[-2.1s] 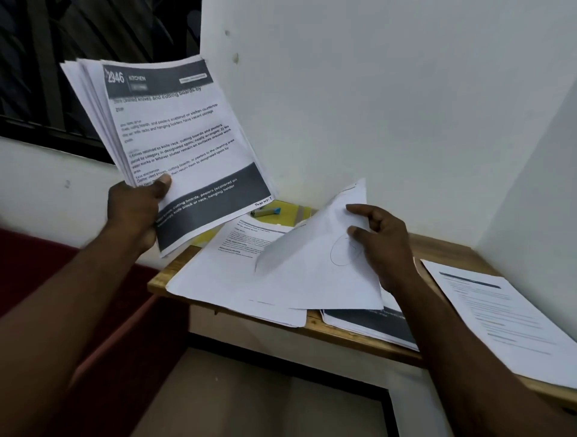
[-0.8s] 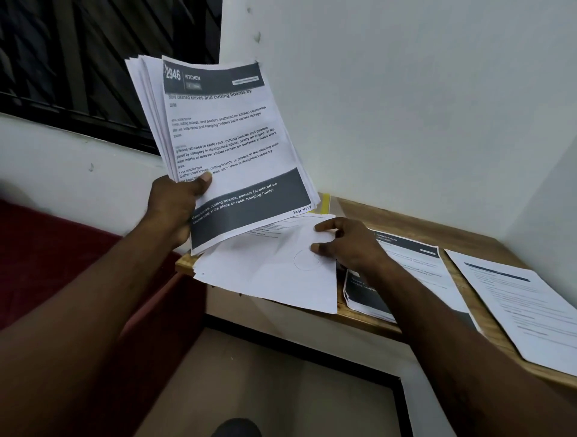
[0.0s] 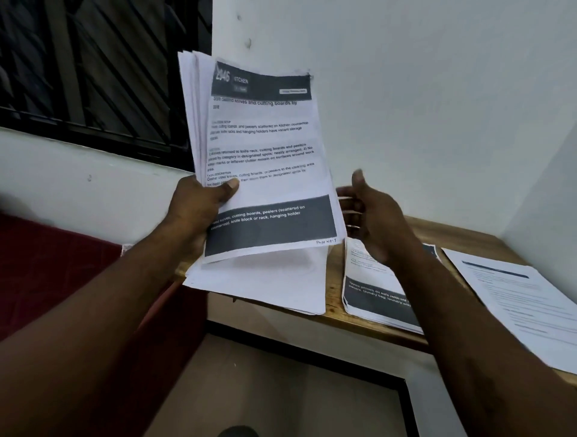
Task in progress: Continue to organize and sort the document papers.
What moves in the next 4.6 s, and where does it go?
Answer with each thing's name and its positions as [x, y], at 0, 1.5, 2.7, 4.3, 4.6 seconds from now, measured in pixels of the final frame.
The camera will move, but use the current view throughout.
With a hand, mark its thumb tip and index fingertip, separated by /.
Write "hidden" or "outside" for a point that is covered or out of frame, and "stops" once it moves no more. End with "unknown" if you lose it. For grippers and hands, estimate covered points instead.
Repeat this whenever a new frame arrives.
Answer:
stack of printed papers: [260, 158] [420, 196] [382, 180] [409, 184] [404, 185]
2946 Kitchen sheet with wide dark footer: [269, 160] [430, 199] [485, 187] [513, 168] [509, 174]
eyeglass cleaning sheet with thin dark header: hidden hidden [386, 185] [422, 187] [415, 187]
left hand: [237, 184]/[233, 174] [371, 193]/[370, 198] [355, 185]/[355, 186] unknown
right hand: [351, 173]/[332, 197] [484, 210]/[496, 231] [542, 216]/[536, 228] [503, 203]/[479, 220] [476, 222]/[488, 216]

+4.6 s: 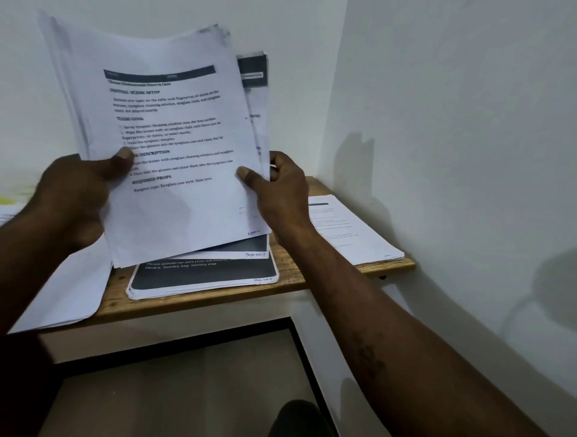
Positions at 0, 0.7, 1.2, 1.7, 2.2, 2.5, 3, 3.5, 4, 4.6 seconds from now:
stack of printed papers: [167, 144] [185, 143] [207, 142] [158, 127] [181, 133] [204, 136] [220, 142] [224, 144] [196, 154] [74, 151]
2946 Kitchen sheet with wide dark footer: [259, 117] [270, 243] [277, 146] [257, 204] [265, 218] [277, 228] [290, 240] [296, 151] [261, 256] [235, 254]
eyeglass cleaning sheet with thin dark header: [176, 144] [286, 125] [356, 167] [330, 228] [327, 232] [327, 233] [332, 234] [338, 232] stops
2946 Kitchen sheet with narrow dark footer: hidden [190, 143] [213, 147] [167, 132] [189, 138] [210, 140] [227, 148] [230, 149] [205, 157] [175, 143]
left hand: [121, 144]/[126, 149] [156, 146]/[159, 150] [176, 150]/[176, 153] [138, 134]/[138, 143] [155, 135]/[152, 146] [174, 145]/[171, 145] [190, 148]/[189, 151] [189, 152]/[189, 152] [155, 157]/[158, 156] [99, 158]/[111, 163]
right hand: [242, 168]/[255, 160] [332, 156]/[330, 174] [400, 184]/[399, 200] [372, 223]/[390, 233] [366, 219]/[380, 223] [355, 229]/[358, 225] [364, 241]/[356, 240] [341, 197]/[331, 203] [252, 161]/[276, 159] [244, 144]/[243, 163]

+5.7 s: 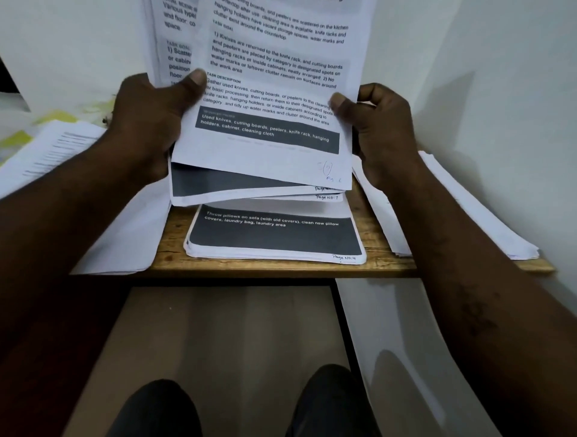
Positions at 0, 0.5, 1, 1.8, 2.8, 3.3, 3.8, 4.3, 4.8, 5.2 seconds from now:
stack of printed papers: [180, 54] [187, 72] [187, 64] [199, 23] [149, 28] [104, 5] [202, 38] [226, 43] [216, 38] [215, 43]
2946 Kitchen sheet with wide dark footer: [320, 197] [322, 206] [319, 204] [310, 178] [300, 209] [278, 186] [300, 212] hidden hidden hidden
2946 Kitchen sheet with narrow dark footer: [275, 68] [273, 82] [274, 78] outside outside [402, 66] [372, 47] [367, 45] [348, 38] outside
3414 Living Room sheet: [185, 50] [190, 72] [190, 64] [213, 29] [163, 33] [129, 12] [207, 42] [227, 52] [222, 41] [241, 47]
left hand: [207, 79]/[198, 81] [207, 79]/[200, 93] [208, 75]/[206, 85] [158, 30]/[162, 38] [111, 43]/[116, 36] [48, 15]/[60, 2] [124, 25]/[146, 36] [150, 47]/[161, 46] [148, 41]/[155, 43] [143, 43]/[149, 46]
right hand: [332, 105]/[341, 107] [330, 112]/[336, 116] [331, 109]/[337, 114] [464, 43]/[453, 75] [412, 33]/[412, 57] [419, 89]/[425, 83] [360, 66]/[353, 58] [358, 41]/[329, 62] [330, 76]/[374, 63] [333, 87]/[370, 62]

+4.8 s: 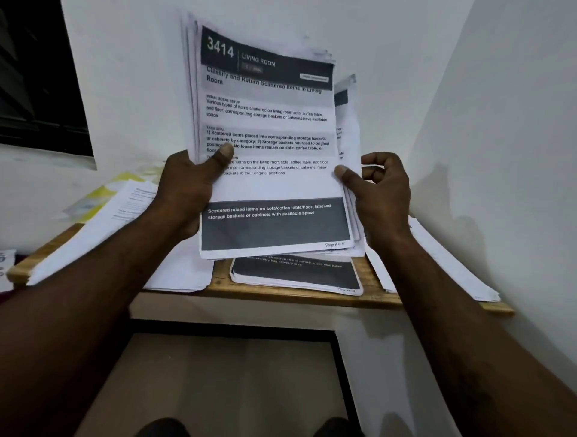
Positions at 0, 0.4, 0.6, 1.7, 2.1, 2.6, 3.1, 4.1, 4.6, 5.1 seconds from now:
stack of printed papers: [269, 144] [268, 147] [265, 148] [246, 119] [289, 100] [272, 162] [275, 151] [279, 164] [294, 126] [314, 156]
2946 Kitchen sheet with narrow dark footer: [348, 149] [357, 117] hidden hidden hidden [353, 188] [349, 162] hidden hidden hidden
3414 Living Room sheet: [272, 146] [283, 150] [285, 148] [398, 164] [328, 254] [378, 156] [363, 143] hidden hidden hidden
2747 Clean Door Panel sheet: hidden [202, 130] [201, 131] [250, 119] [293, 100] [274, 167] [278, 156] [283, 166] [297, 126] [316, 158]
left hand: [231, 146]/[231, 145] [228, 147]/[227, 146] [226, 147]/[225, 144] [200, 122]/[209, 126] [224, 87]/[237, 89] [236, 155]/[234, 156] [233, 149]/[230, 149] [239, 175]/[247, 175] [265, 143]/[271, 144] [285, 171]/[282, 162]
right hand: [336, 167]/[364, 160] [339, 173]/[362, 160] [345, 169]/[349, 162] [413, 192]/[412, 183] [333, 208]/[348, 217] [347, 202]/[339, 190] [352, 150]/[335, 167] [324, 197]/[322, 185] [339, 161]/[347, 144] [338, 191]/[341, 180]

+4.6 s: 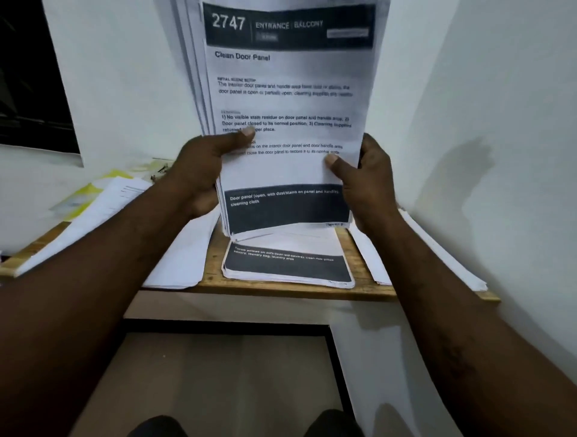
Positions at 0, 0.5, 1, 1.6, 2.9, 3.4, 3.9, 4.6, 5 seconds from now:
stack of printed papers: [284, 122] [305, 151] [311, 121] [284, 141] hidden [216, 120] [217, 123] [230, 136] [268, 144]
2747 Clean Door Panel sheet: [287, 122] [309, 151] [317, 121] [288, 140] [326, 189] [292, 230] [286, 233] [288, 245] [288, 265]
left hand: [255, 138]/[262, 139] [276, 166]/[273, 157] [273, 158]/[270, 154] [236, 149]/[242, 157] unknown
right hand: [330, 156]/[337, 139] [329, 187]/[331, 175] [330, 162]/[343, 153] [334, 160]/[326, 171] [359, 205]/[363, 197] [333, 228]/[345, 223] [324, 229]/[339, 217] [329, 234]/[341, 232] [367, 174]/[335, 190]

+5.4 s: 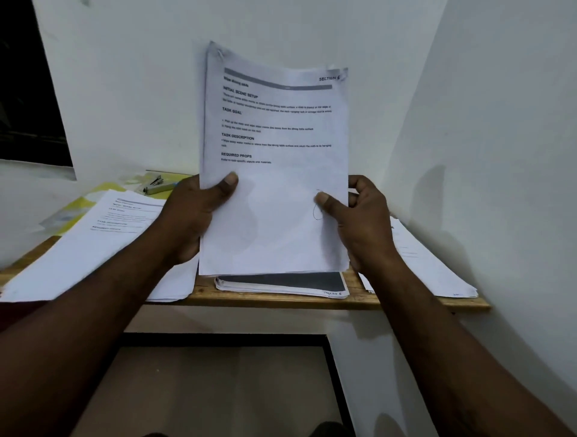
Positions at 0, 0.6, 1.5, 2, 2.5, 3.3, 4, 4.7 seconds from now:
stack of printed papers: [273, 167] [257, 168] [160, 99] [167, 117] [205, 120] [214, 150] [213, 131] [221, 134]
left hand: [233, 176]/[238, 174] [212, 180]/[214, 181] [105, 124]/[105, 121] [119, 141]/[120, 140] [165, 134]/[167, 134] [178, 159]/[183, 162] [173, 144]/[180, 144] [177, 148]/[186, 147]
right hand: [318, 195]/[331, 185] [312, 197]/[326, 192] [238, 156]/[240, 152] [236, 164]/[237, 160] [261, 146]/[264, 150] [263, 167]/[261, 175] [255, 159]/[276, 166] [280, 160]/[290, 155]

